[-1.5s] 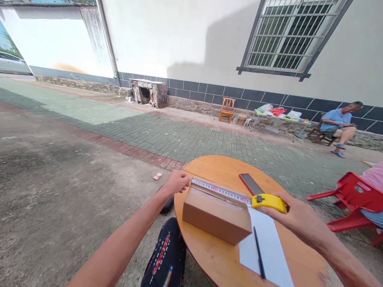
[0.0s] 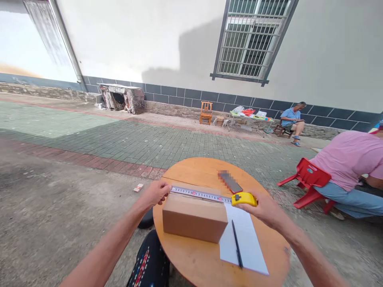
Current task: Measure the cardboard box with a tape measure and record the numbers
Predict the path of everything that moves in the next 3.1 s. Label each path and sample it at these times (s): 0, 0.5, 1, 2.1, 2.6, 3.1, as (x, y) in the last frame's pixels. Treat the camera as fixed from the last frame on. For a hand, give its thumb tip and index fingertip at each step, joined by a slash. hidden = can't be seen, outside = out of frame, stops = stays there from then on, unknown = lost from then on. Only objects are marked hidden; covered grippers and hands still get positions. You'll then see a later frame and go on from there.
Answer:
yellow tape measure: (244, 199) (246, 202) (222, 279) (186, 247) (187, 278) (197, 282)
left hand: (172, 188)/(167, 193) (172, 183)/(168, 189) (198, 177)/(196, 182) (197, 185)/(198, 190) stops

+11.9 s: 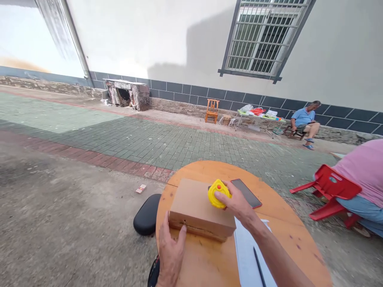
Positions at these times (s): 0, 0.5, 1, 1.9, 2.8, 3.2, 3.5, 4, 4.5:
yellow tape measure: (219, 194) (206, 195) stops
black pen: (259, 267) (259, 267) (259, 267) outside outside outside outside stops
left hand: (181, 225)/(167, 213) (183, 225)/(171, 213) (180, 225)/(166, 210) outside outside outside outside outside outside
right hand: (215, 192)/(215, 186) (237, 203)/(234, 203) (263, 239)/(256, 241) outside (266, 273)/(261, 275) (264, 275)/(259, 278) (264, 276)/(258, 278) (263, 274)/(257, 277) (262, 276)/(259, 281)

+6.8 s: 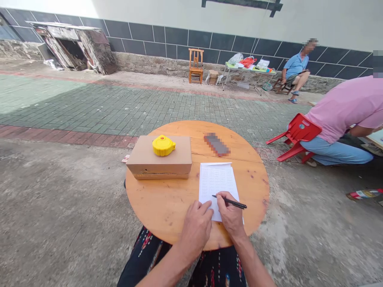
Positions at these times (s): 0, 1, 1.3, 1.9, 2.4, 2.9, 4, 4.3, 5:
black pen: (230, 201) (228, 201) (229, 202) (229, 202) (229, 201) (232, 201) (238, 202) (229, 195) (226, 201)
right hand: (218, 195)/(216, 199) (217, 196)/(215, 200) (218, 196)/(215, 200) (219, 196)/(216, 200) (219, 196)/(216, 200) (221, 195)/(219, 198) (226, 194)/(223, 194) (229, 193)/(221, 183) (247, 215)/(243, 201)

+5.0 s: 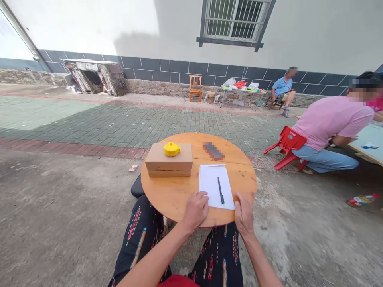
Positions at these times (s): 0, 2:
yellow tape measure: (172, 149) (197, 143)
right hand: (238, 202)/(235, 194) (191, 143)/(194, 141)

